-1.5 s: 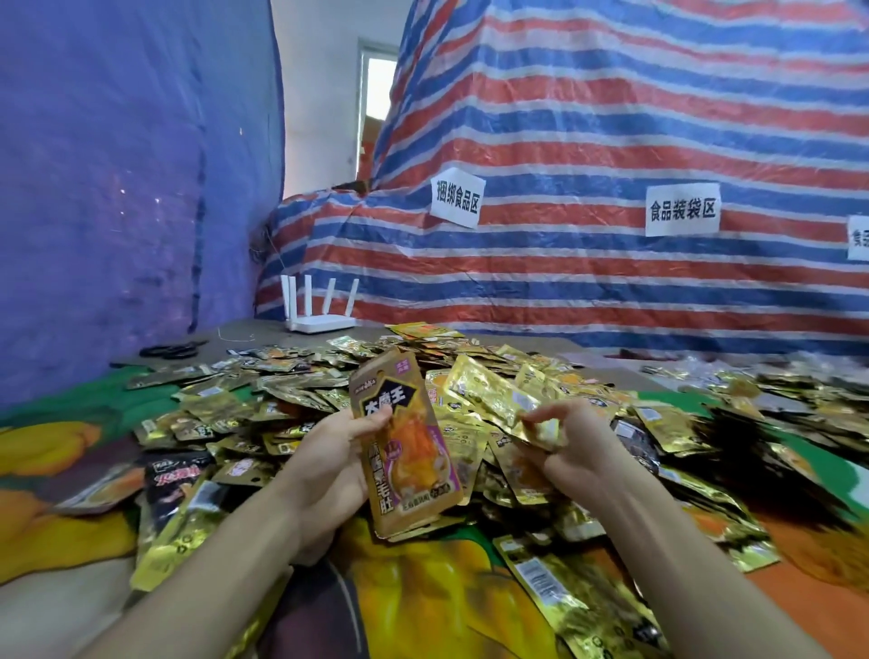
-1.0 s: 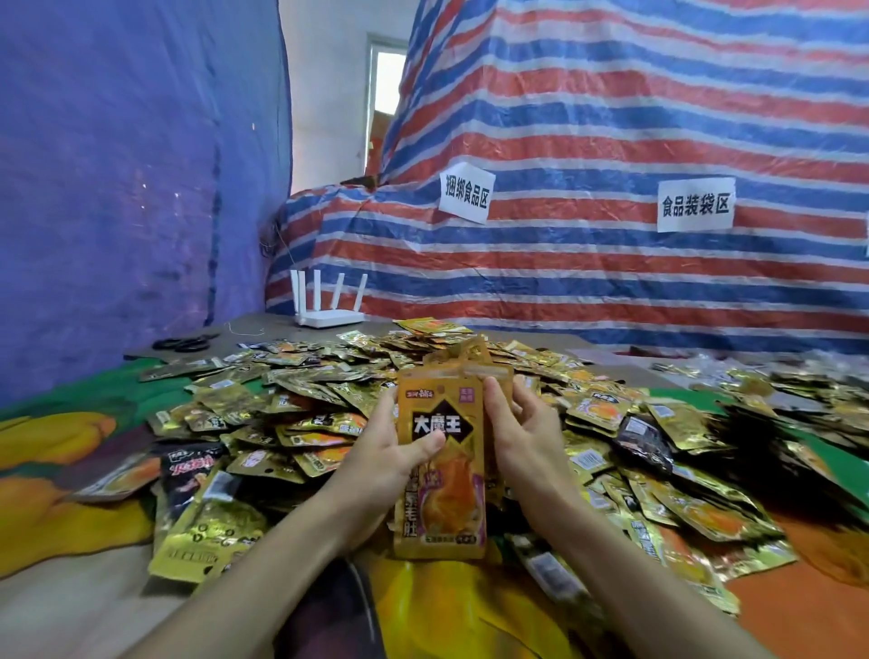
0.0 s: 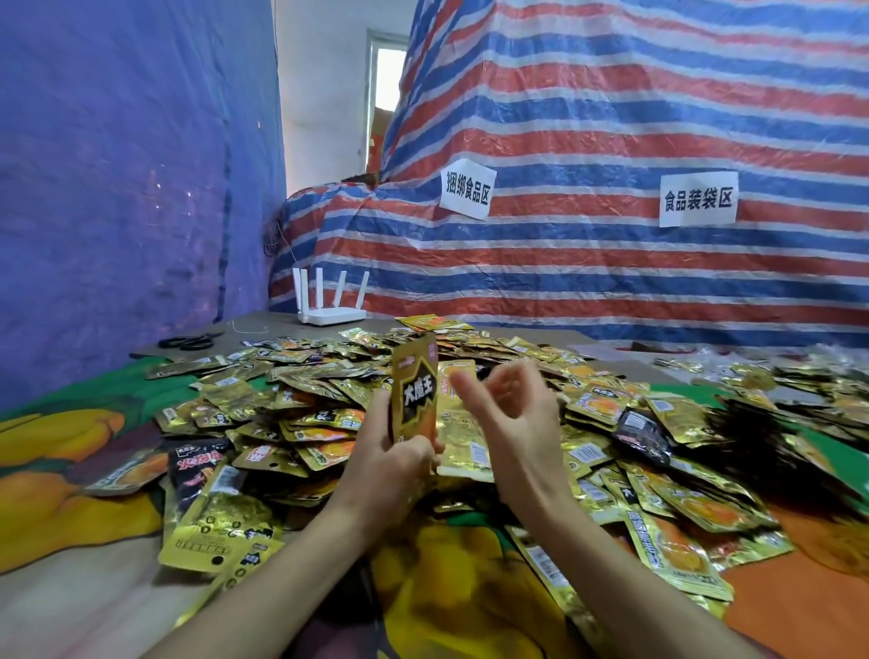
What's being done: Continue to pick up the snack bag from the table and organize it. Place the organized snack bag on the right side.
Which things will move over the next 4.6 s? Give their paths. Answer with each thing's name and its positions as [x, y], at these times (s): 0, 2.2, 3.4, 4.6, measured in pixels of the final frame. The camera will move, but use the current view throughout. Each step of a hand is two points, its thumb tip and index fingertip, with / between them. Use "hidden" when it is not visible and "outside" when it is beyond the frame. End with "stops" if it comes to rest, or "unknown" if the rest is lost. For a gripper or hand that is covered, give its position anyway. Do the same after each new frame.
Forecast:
stack of gold snack bags: [415, 408] [431, 464] [434, 464] [416, 444]
thin yellow rubber band: hidden hidden [638, 436] [499, 438]
left hand: [436, 452]/[432, 413] [458, 506]/[465, 481] [463, 491]/[478, 431] [441, 447]/[476, 429]
right hand: [453, 382]/[476, 391] [841, 534]/[840, 532] [629, 442]/[637, 421] [493, 439]/[484, 379]

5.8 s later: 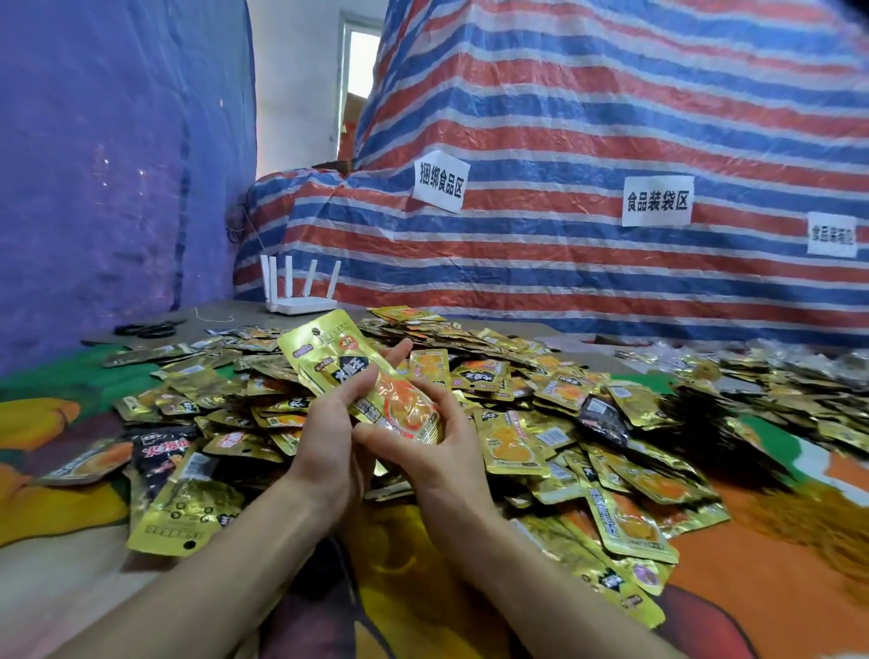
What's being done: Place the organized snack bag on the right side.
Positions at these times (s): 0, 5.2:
stack of gold snack bags: [364, 380] [652, 402]
left hand: [378, 364]/[412, 344] [345, 520]/[413, 488]
right hand: [350, 444]/[396, 379] [459, 396]/[451, 394]

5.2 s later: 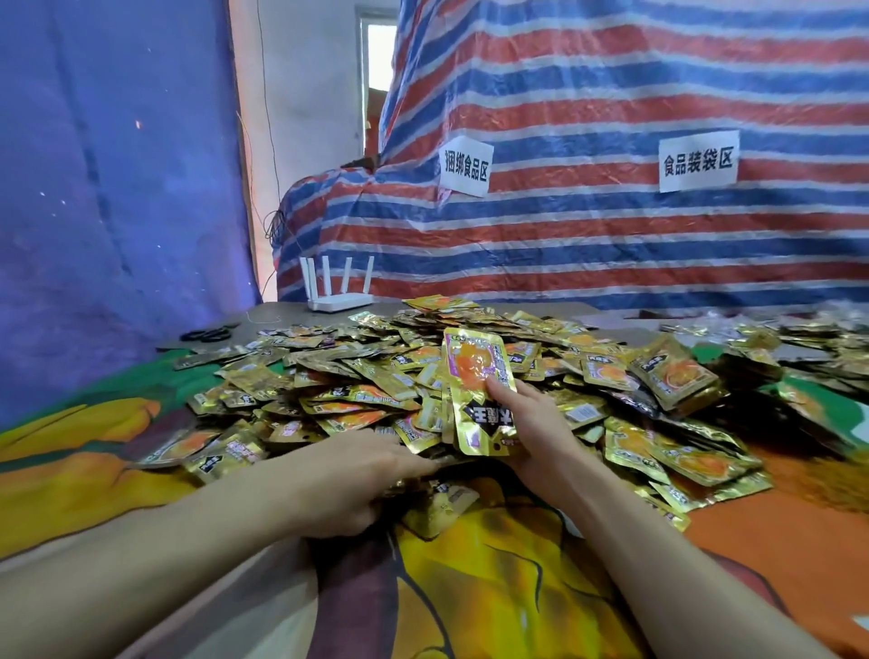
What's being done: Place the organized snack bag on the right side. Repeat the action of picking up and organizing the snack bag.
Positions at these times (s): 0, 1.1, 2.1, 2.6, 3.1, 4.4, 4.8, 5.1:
stack of gold snack bags: [479, 391] [435, 407] [455, 423] [439, 432] [435, 431] [428, 432] [425, 430] [416, 424]
thin yellow rubber band: hidden hidden hidden hidden hidden [772, 437] [574, 410] [478, 413]
left hand: [384, 488]/[442, 461] [400, 409]/[398, 370] [463, 439]/[445, 407] [453, 462]/[471, 441] [439, 456]/[445, 446] [444, 458]/[469, 440] [438, 454]/[479, 437] [426, 448]/[468, 436]
right hand: [480, 377]/[474, 376] [473, 381]/[466, 369] [469, 440]/[443, 402] [487, 425]/[483, 392] [823, 496]/[822, 503] [774, 422]/[767, 431] [565, 404]/[576, 399] [474, 407]/[484, 401]

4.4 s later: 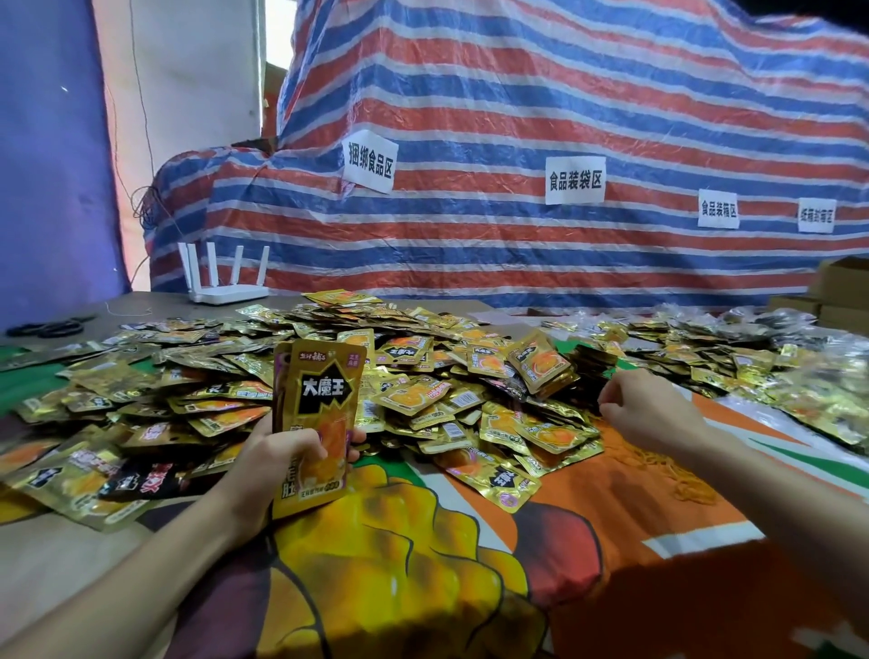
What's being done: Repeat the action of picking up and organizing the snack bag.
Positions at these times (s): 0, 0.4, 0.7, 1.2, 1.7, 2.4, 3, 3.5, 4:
stack of gold snack bags: [316, 425] [308, 423] [296, 417] [299, 422] [283, 416] [298, 426] [318, 430] [321, 441] [336, 435]
thin yellow rubber band: [604, 412] [453, 397] [365, 404] [370, 404] [363, 430] [374, 407] [346, 409] [302, 420] hidden
left hand: [331, 450]/[359, 431] [322, 445]/[366, 427] [309, 440]/[353, 426] [305, 443]/[351, 426] [293, 438]/[342, 413] [310, 453]/[350, 445] [322, 469]/[355, 460] [342, 472]/[371, 458] [340, 496]/[361, 478]
right hand: [606, 400]/[601, 407] [445, 391]/[455, 386] [361, 398]/[371, 392] [370, 401]/[371, 389] [375, 419]/[360, 430] [367, 410]/[373, 349] [324, 445]/[331, 349] [310, 457]/[288, 403] [320, 459]/[319, 433]

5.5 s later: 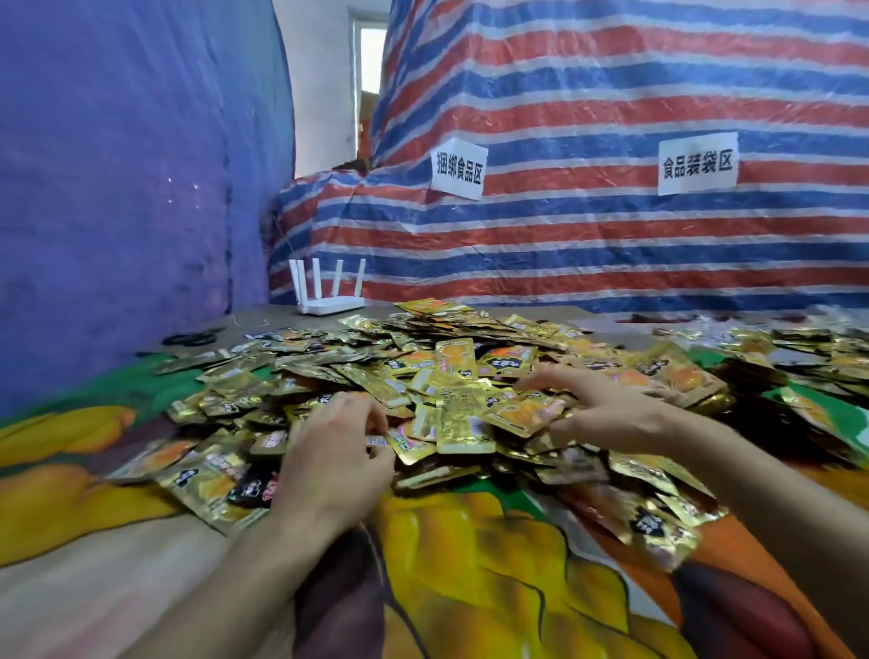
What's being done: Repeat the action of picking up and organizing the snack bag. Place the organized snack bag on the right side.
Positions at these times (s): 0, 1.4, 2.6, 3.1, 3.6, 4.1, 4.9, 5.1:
stack of gold snack bags: hidden [379, 399] [426, 393] [406, 409] [429, 438] [475, 389] [457, 421] [453, 415]
left hand: [384, 441]/[388, 423] [358, 388]/[361, 400] [313, 381]/[330, 376] [379, 411]/[334, 352] [409, 424]/[387, 386] [384, 404]/[377, 386] [378, 408]/[305, 318] [401, 437]/[380, 377]
right hand: [545, 437]/[508, 386] [542, 388]/[536, 379] [447, 401]/[447, 402] [445, 396]/[424, 414] [459, 376]/[449, 383] [452, 370]/[454, 365] [454, 419]/[448, 403] [464, 416]/[452, 380]

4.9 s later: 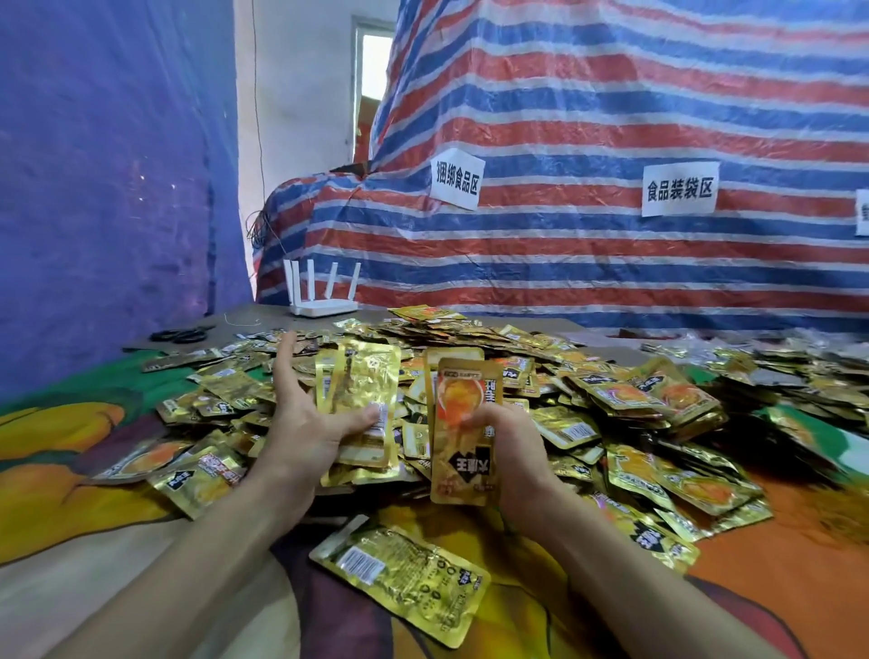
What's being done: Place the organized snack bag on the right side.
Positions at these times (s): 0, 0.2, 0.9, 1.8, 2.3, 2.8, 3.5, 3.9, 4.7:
stack of gold snack bags: [459, 428] [457, 422] [515, 471] [523, 491] [525, 491] [512, 486] [423, 436] [411, 444] [421, 444]
thin yellow rubber band: hidden hidden hidden hidden hidden [791, 462] [489, 428] [466, 441] [494, 415]
left hand: [383, 413]/[313, 321] [407, 443]/[386, 382] [545, 483]/[520, 431] [570, 494]/[547, 464] [573, 493]/[546, 467] [546, 489]/[529, 460] [455, 431]/[467, 425] [437, 427]/[453, 410] [451, 445]/[470, 433]
right hand: [456, 426]/[450, 411] [467, 424]/[457, 387] [540, 412]/[528, 417] [823, 525]/[815, 515] [807, 505]/[816, 514] [804, 474]/[782, 455] [460, 406]/[466, 402] [459, 438]/[459, 441] [487, 416]/[475, 365]

